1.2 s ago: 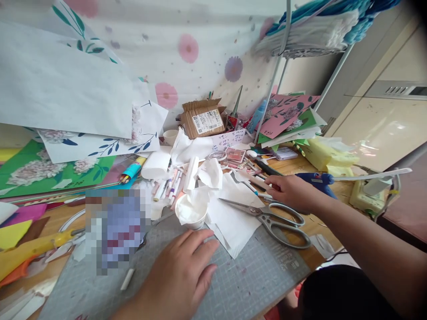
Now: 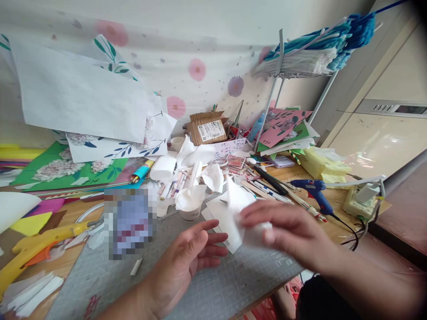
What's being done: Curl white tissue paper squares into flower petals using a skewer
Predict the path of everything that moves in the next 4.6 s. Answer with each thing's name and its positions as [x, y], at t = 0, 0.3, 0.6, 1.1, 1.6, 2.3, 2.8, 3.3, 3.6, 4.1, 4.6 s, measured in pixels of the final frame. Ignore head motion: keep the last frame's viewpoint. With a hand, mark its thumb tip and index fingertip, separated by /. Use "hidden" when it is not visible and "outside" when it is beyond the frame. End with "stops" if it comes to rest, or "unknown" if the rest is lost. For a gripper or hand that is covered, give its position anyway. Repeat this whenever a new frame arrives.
white tissue paper square: [244, 213] [232, 275] [229, 271] [224, 279] [218, 306] hidden hidden hidden hidden hidden hidden
white tissue paper square: hidden [233, 204] [233, 204] [233, 208] [236, 214] outside [211, 289] [221, 287] [209, 283] [214, 267] [222, 267]
large silver scissors: [262, 204] [262, 204] [261, 215] [280, 202] stops
left hand: [205, 227]/[220, 224] [219, 248]/[223, 238] [214, 243]/[213, 248] [219, 251]/[222, 241] [222, 261]/[218, 270] [216, 260]/[219, 247] [218, 246]/[221, 249] [222, 247]/[220, 265] [215, 241]/[213, 261] [213, 240]/[201, 257] [215, 241]/[199, 259]
right hand: [258, 234]/[239, 227] [240, 264]/[240, 268] [250, 217]/[246, 210] [256, 227]/[243, 221] [245, 204]/[243, 196] outside/[238, 318] outside [237, 239]/[245, 238] [226, 236]/[230, 244] [224, 225]/[229, 228] [225, 220]/[230, 225]

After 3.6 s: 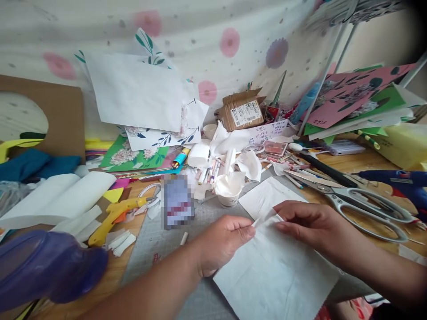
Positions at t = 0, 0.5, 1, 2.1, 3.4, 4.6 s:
white tissue paper square: [274, 274] [275, 258] [285, 259] [294, 277] hidden hidden
white tissue paper square: [268, 196] [268, 196] [268, 196] [270, 193] [268, 257] [266, 249]
left hand: [263, 228]/[258, 247] [257, 227]/[245, 242] [260, 229]/[244, 242] [267, 240]/[263, 248] [258, 222]/[256, 230] [255, 216]/[253, 230]
right hand: [275, 225]/[278, 234] [271, 214]/[276, 217] [272, 208]/[278, 214] [289, 203]/[286, 208] [281, 207]/[282, 207] [270, 222]/[264, 208]

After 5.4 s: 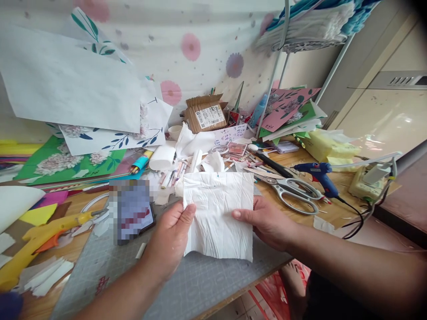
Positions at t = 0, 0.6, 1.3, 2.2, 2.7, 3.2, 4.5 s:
white tissue paper square: [219, 216] [221, 222] [219, 211] [219, 215] [215, 219] [222, 219] [222, 202]
left hand: [197, 203]/[203, 196] [209, 213]/[217, 203] [208, 217]/[213, 207] [196, 204]/[202, 201] [192, 202]/[198, 199] [208, 213]/[211, 206] [166, 197]/[201, 189]
right hand: [234, 214]/[226, 211] [235, 211]/[238, 218] [230, 217]/[228, 217] [236, 202]/[242, 214] [225, 214]/[229, 215] [232, 216]/[238, 217] [241, 195]/[244, 199]

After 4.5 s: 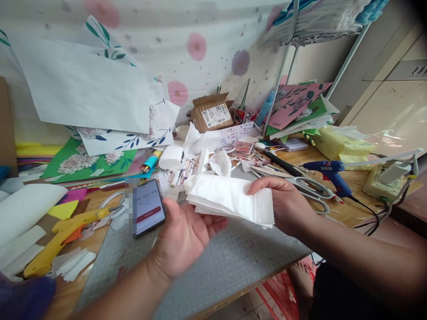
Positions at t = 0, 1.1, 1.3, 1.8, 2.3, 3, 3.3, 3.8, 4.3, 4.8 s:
white tissue paper square: [232, 199] [232, 215] [247, 237] [271, 260] [275, 261] [264, 216] [257, 220] [247, 216] [241, 212] [241, 212]
left hand: [179, 194]/[210, 186] [219, 213]/[215, 224] [234, 228]/[227, 248] [245, 230]/[243, 249] [254, 233]/[245, 254] [251, 198]/[243, 215] [245, 197]/[236, 213] [236, 196]/[227, 207] [226, 191]/[219, 205] [225, 191]/[222, 204]
right hand: [250, 192]/[253, 197] [254, 219]/[240, 204] [249, 229]/[245, 224] [280, 233]/[268, 201] [287, 219]/[292, 221] [271, 194]/[280, 200] [263, 187]/[272, 195] [261, 211]/[266, 211] [247, 202]/[248, 206] [253, 198]/[252, 206]

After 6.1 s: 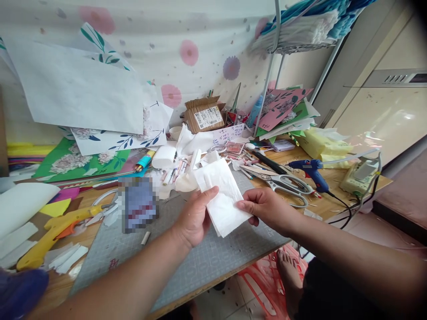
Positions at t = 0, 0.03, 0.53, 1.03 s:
white tissue paper square: [222, 196] [221, 198] [222, 200] [219, 207]
left hand: [219, 186]/[225, 184] [219, 186]/[225, 183] [211, 181]/[223, 182] [221, 190]/[218, 185]
right hand: [233, 206]/[247, 217] [234, 207]/[247, 217] [228, 197]/[240, 212] [260, 185]/[260, 188]

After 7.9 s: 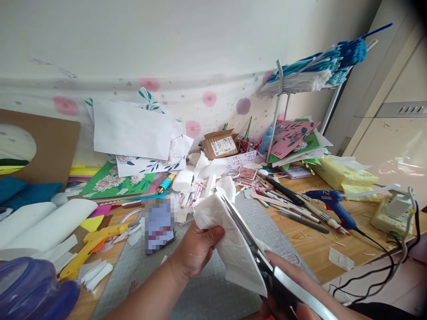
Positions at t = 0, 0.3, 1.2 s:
white tissue paper square: [230, 244] [241, 247] [244, 250]
left hand: [224, 228]/[228, 212] [231, 234]/[233, 219] [243, 238]/[249, 233]

